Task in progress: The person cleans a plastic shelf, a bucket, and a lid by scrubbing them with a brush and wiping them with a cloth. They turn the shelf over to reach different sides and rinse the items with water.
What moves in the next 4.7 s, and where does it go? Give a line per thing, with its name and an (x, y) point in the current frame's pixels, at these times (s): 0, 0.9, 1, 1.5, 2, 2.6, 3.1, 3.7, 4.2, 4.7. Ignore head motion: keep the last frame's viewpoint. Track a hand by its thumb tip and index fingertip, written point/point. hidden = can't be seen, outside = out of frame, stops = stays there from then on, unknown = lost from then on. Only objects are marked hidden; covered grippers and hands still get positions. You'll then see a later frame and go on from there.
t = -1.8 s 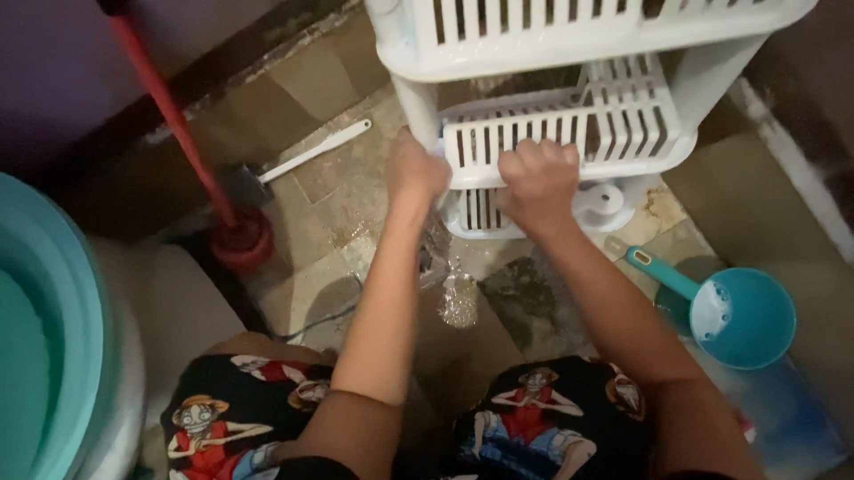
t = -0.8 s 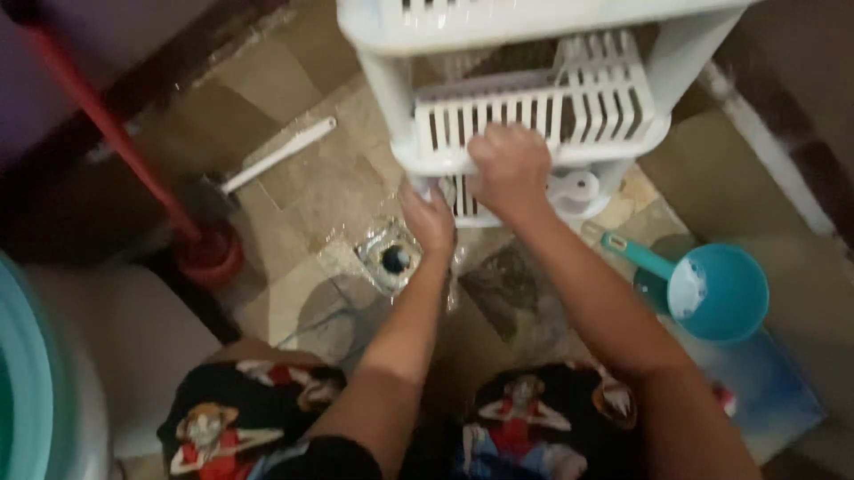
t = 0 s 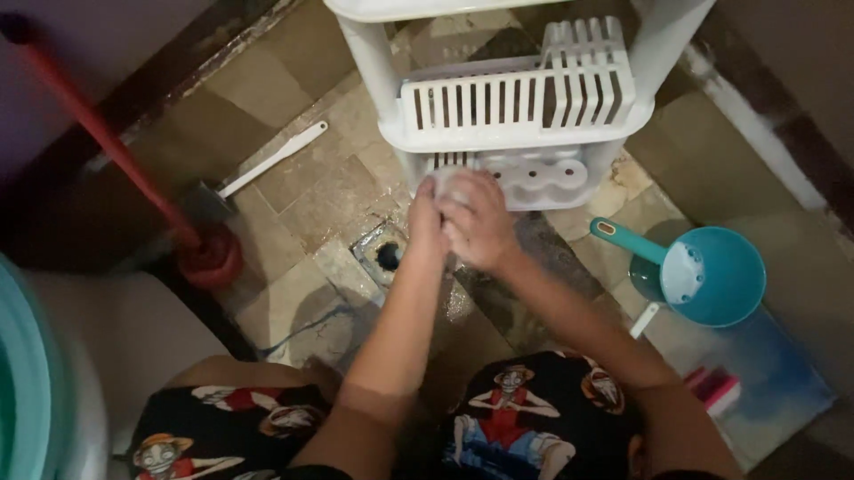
white plastic tiered shelf: (514, 87) (527, 82) (530, 83) (485, 77) (476, 77) (478, 78) (495, 101) (466, 52) (461, 64) (455, 63)
small lilac cloth: (451, 185) hidden hidden hidden (531, 214) (561, 180) (548, 192) (532, 208) (543, 176) (546, 201)
left hand: (420, 176)/(440, 177) (468, 149)/(464, 135) (477, 149)/(474, 135) (461, 156)/(460, 144) (472, 153)/(474, 141) (492, 160)/(498, 151) (468, 162)/(474, 152) (454, 145)/(457, 135) (483, 131)/(489, 121) (483, 136)/(494, 127)
right hand: (450, 205)/(449, 193) (489, 159)/(494, 142) (494, 160)/(501, 141) (490, 193)/(511, 164) (561, 205)/(566, 208) (545, 190)/(558, 179) (531, 187)/(536, 178) (557, 185)/(559, 179) (534, 206)/(552, 177) (541, 213)/(552, 189)

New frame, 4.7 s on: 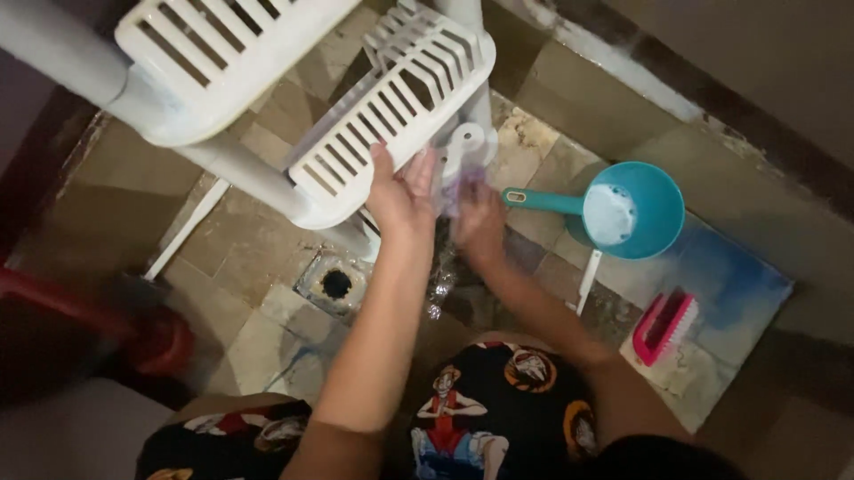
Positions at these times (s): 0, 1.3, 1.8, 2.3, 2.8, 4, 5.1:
white plastic tiered shelf: (314, 93) (326, 102) (331, 138) (389, 164) (370, 181) (393, 177) (335, 152)
small lilac cloth: (466, 184) (482, 139) (459, 198) (491, 198) (497, 203) hidden (370, 188)
left hand: (373, 148)/(385, 135) (305, 174)/(321, 159) (265, 190)/(265, 186) (336, 224)/(296, 223) (392, 256)/(368, 247) (392, 270)/(377, 256) (318, 233)/(263, 214)
right hand: (467, 197)/(466, 172) (484, 121)/(465, 128) (440, 186)/(422, 191) (478, 206)/(476, 210) (487, 217)/(490, 220) (495, 202)/(498, 182) (358, 178)/(353, 151)

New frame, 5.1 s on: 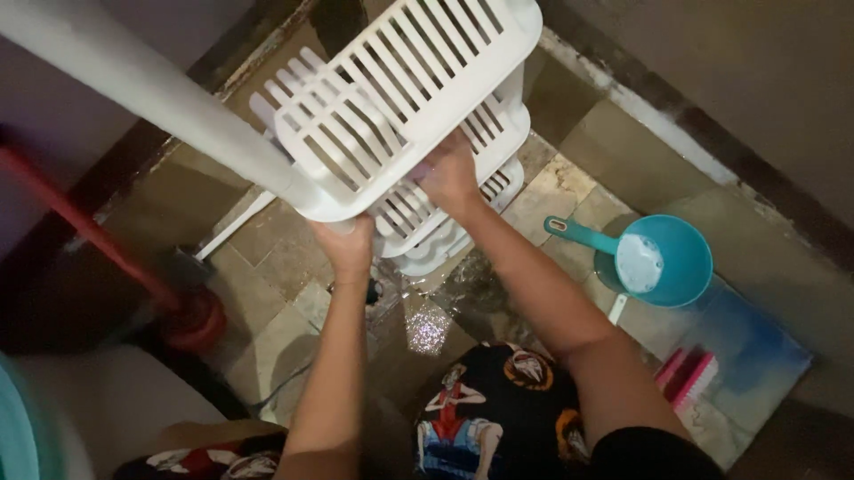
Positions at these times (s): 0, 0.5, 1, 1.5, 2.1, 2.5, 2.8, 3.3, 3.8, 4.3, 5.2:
white plastic tiered shelf: (394, 133) (419, 125) (394, 110) (398, 92) (385, 93) (374, 87) (371, 82) (509, 79) outside outside outside
small lilac cloth: (423, 172) (394, 237) (432, 204) (497, 220) (478, 208) (481, 209) (511, 202) (838, 99) hidden hidden hidden
left hand: (366, 209)/(317, 185) (371, 201)/(327, 183) (361, 200)/(309, 195) (404, 143)/(370, 96) (419, 98)/(417, 50) (413, 94)/(437, 38) (403, 53)/outside outside unknown
right hand: (412, 161)/(413, 134) (374, 207)/(368, 175) (429, 199)/(430, 184) (512, 204)/(508, 201) (478, 193)/(475, 192) (475, 188)/(483, 184) (500, 172)/(495, 159) (800, 97)/(821, 80) unknown

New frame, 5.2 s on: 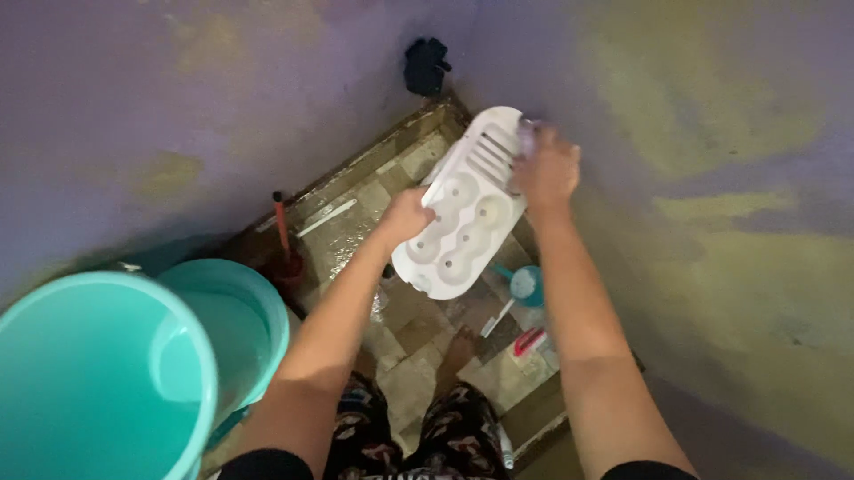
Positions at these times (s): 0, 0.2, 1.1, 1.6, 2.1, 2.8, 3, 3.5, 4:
white plastic tiered shelf: (464, 211) (478, 200) (497, 217) (484, 218) (440, 219) (394, 246) (364, 295) (291, 459) outside
small lilac cloth: (527, 139) (567, 143) (514, 104) (561, 112) (519, 113) (416, 173) (357, 230) (268, 411) (215, 476)
left hand: (437, 212)/(442, 190) (462, 150)/(449, 145) (483, 89)/(477, 87) (453, 121)/(439, 114) (366, 244)/(364, 238) (337, 284)/(337, 281) (305, 348)/(302, 353) outside outside
right hand: (523, 152)/(545, 121) (565, 151)/(581, 137) (511, 115)/(516, 94) (552, 125)/(560, 113) (495, 123)/(505, 116) (422, 190)/(428, 165) (361, 249)/(362, 226) (271, 426)/(274, 400) outside/(213, 464)

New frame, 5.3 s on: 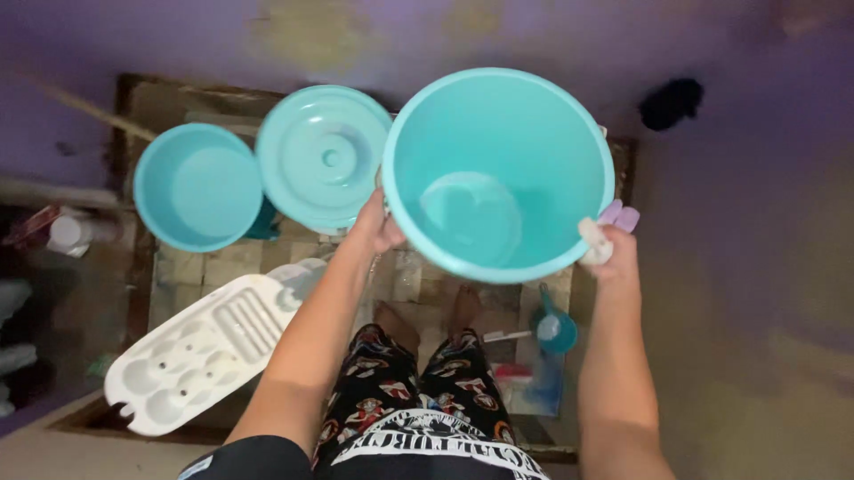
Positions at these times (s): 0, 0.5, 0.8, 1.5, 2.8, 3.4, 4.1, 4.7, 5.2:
small lilac cloth: (617, 219) (656, 246) (627, 260) (626, 247) (640, 286) (632, 285) (644, 290) (636, 288) (664, 287)
teal bucket with white handle: (498, 176) (566, 203) (563, 202) (563, 229) (590, 245) (606, 250) (596, 239) (589, 235) (616, 240)
left hand: (389, 188)/(414, 191) (479, 189)/(509, 194) (491, 201)/(501, 209) (488, 188)/(484, 192) (534, 232)/(531, 222) (546, 236)/(540, 224) (527, 225)/(524, 210) (510, 219)/(507, 208) (538, 219)/(537, 208)
right hand: (602, 229)/(591, 217) (646, 242)/(639, 239) (611, 260)/(607, 258) (612, 255)/(619, 245) (633, 289)/(649, 288) (639, 280)/(641, 287) (630, 291)/(646, 285) (629, 282)/(645, 280) (660, 281)/(677, 282)

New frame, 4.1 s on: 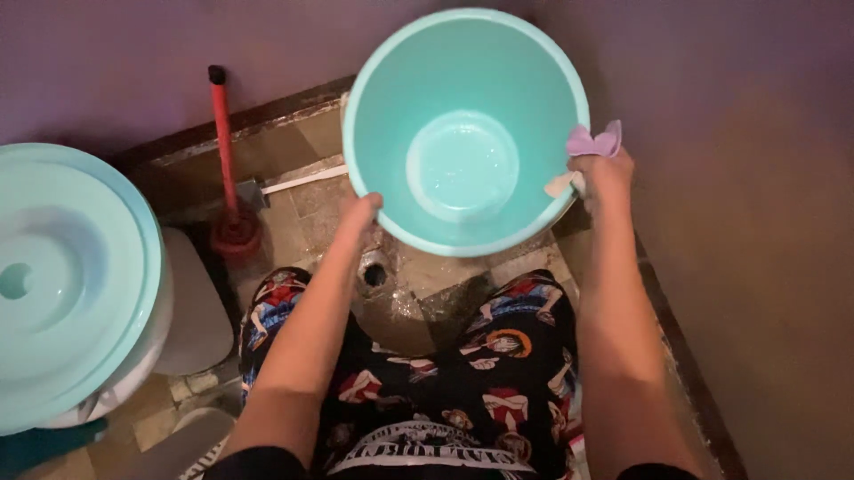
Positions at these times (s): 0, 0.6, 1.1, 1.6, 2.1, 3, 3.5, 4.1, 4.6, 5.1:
small lilac cloth: (594, 141) (565, 145) (602, 107) (588, 118) (479, 25) outside outside (215, 251) (110, 319) outside
teal bucket with white handle: (464, 133) (442, 134) (471, 106) (473, 115) (486, 155) (446, 148) stops
round teal lid: (47, 283) (47, 283) (47, 283) (47, 283) (47, 283) (47, 283) (47, 283) (47, 283) outside outside
left hand: (381, 192)/(371, 177) (356, 201)/(349, 192) (375, 172)/(369, 160) (399, 170)/(390, 170) (422, 176)/(374, 148) (436, 98)/(414, 70) (416, 112)/(403, 86) (199, 312)/(199, 302) (114, 457)/(113, 447) outside
right hand: (573, 158)/(592, 133) (540, 144)/(571, 123) (581, 102)/(617, 83) (577, 110)/(602, 104) (484, 40)/outside outside outside (207, 261)/(210, 248) (105, 357)/(117, 339) outside

